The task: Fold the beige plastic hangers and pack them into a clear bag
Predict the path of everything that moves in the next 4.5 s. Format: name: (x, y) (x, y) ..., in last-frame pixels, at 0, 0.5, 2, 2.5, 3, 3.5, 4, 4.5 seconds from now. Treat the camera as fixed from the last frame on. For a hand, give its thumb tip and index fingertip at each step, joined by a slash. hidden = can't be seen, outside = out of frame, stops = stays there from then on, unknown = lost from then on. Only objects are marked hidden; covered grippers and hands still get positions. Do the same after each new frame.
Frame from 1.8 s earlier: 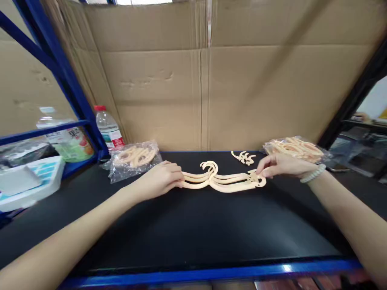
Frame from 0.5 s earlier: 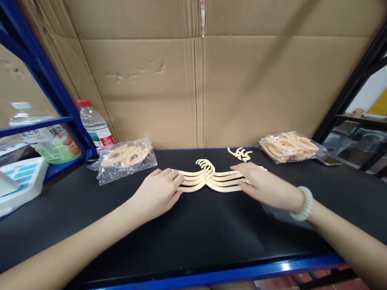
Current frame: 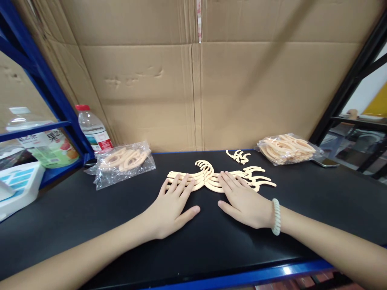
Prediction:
beige plastic hanger: (205, 184) (205, 184) (205, 184) (205, 184) (205, 184) (205, 184) (208, 180) (211, 177)
beige plastic hanger: (205, 180) (205, 180) (205, 180) (205, 180) (205, 180) (205, 180) (209, 177) (211, 175)
beige plastic hanger: (206, 176) (206, 176) (206, 176) (206, 176) (206, 176) (206, 176) (209, 173) (212, 171)
beige plastic hanger: (206, 173) (206, 173) (206, 173) (206, 173) (206, 173) (206, 173) (210, 169) (213, 168)
left hand: (198, 208)/(195, 182) (196, 195)/(194, 173) unknown
right hand: (219, 202)/(217, 178) (216, 192)/(217, 171) unknown

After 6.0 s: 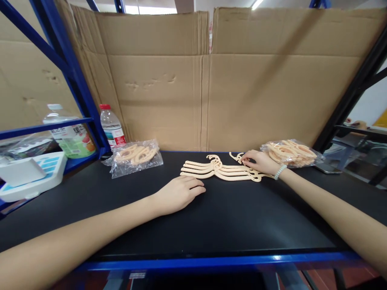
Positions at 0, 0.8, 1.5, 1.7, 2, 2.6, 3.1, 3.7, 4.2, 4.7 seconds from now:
beige plastic hanger: (215, 173) (215, 173) (215, 173) (215, 173) (214, 167) (218, 176) (230, 173) (236, 172) (234, 176) (234, 178)
beige hanger end piece: (246, 160) (222, 173) (188, 174) (187, 174) (185, 171) (176, 169) (175, 169) (176, 170) (176, 171) (179, 173)
left hand: (197, 192)/(205, 191) (212, 196)/(212, 184) (202, 178)/(197, 184) (203, 181)/(197, 183) (201, 177)/(199, 181) (194, 174)/(189, 175) (190, 177)/(183, 178) (189, 177)/(183, 179) (190, 180)/(184, 181) (193, 183)/(187, 184)
right hand: (244, 161)/(242, 163) (231, 173)/(231, 171) (225, 181)/(219, 167) (220, 185)/(218, 168) (219, 180)/(215, 162) (228, 181)/(230, 184) (234, 179)/(237, 182) (237, 180)/(237, 188) (237, 182)/(237, 191) (238, 183)/(238, 192)

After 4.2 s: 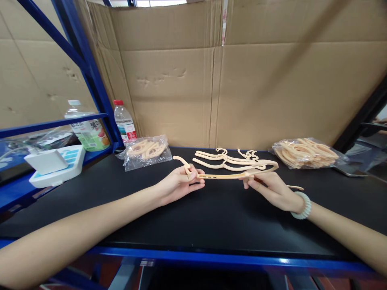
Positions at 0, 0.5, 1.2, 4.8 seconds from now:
beige plastic hanger: (248, 173) (247, 175) (243, 173) (226, 173)
beige hanger end piece: (187, 166) (189, 168) (184, 168) (178, 175)
left hand: (200, 176)/(194, 176) (203, 179)/(196, 179) (200, 181)/(192, 179) (209, 204)/(216, 190)

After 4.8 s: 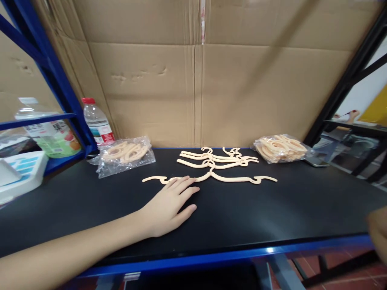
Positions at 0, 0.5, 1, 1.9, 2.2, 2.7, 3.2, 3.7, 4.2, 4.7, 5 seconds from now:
beige plastic hanger: (210, 164) (210, 164) (210, 164) (210, 164) (210, 164) (210, 164) (210, 164) (208, 163) (213, 147) (219, 155) (223, 152)
beige hanger end piece: (235, 152) (235, 152) (235, 152) (235, 151) (239, 149) (200, 171) (182, 176) (180, 172) (177, 170) (155, 161) (161, 162)
left hand: (195, 206)/(201, 191) (195, 207)/(202, 191) (195, 208)/(204, 194) (195, 210)/(206, 199) (194, 210)/(206, 199) (201, 200)/(205, 184) (195, 179)/(193, 188) (196, 182)/(191, 185) (194, 181)/(190, 182) (177, 165)/(172, 169) (178, 167)/(173, 170)

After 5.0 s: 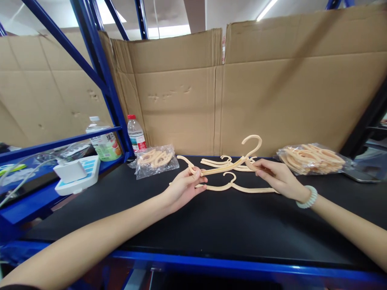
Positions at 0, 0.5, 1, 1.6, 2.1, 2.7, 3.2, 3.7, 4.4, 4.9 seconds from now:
beige plastic hanger: (244, 160) (243, 163) (245, 163) (238, 165) (235, 164) (236, 165) (240, 155) (229, 183) (234, 182) (233, 181)
beige hanger end piece: (191, 166) (190, 166) (190, 165) (186, 166) (181, 169) (185, 170) (185, 161) (185, 186) (188, 183) (182, 180)
left hand: (203, 172)/(198, 174) (202, 172)/(196, 173) (201, 172)/(195, 175) (200, 175)/(190, 175) (195, 176)/(189, 175) (196, 183)/(189, 176) (200, 189)/(197, 185) (218, 225)/(230, 221) (220, 223)/(231, 209) (206, 190)/(211, 183)
right hand: (256, 171)/(252, 171) (259, 171)/(253, 169) (258, 173)/(250, 170) (254, 176)/(248, 174) (251, 178)/(245, 178) (257, 178)/(249, 174) (252, 173)/(246, 170) (246, 192)/(248, 195) (255, 191)/(257, 192) (254, 190)/(248, 186)

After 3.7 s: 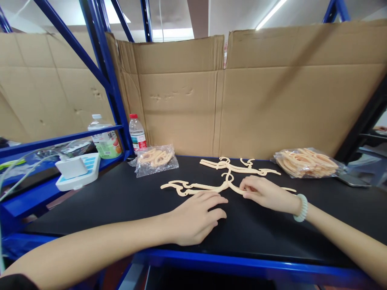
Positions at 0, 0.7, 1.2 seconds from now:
left hand: (215, 222)/(227, 219) (217, 221)/(228, 208) (204, 189)/(210, 183)
right hand: (243, 192)/(245, 195) (252, 191)/(254, 192) (251, 191)/(246, 187)

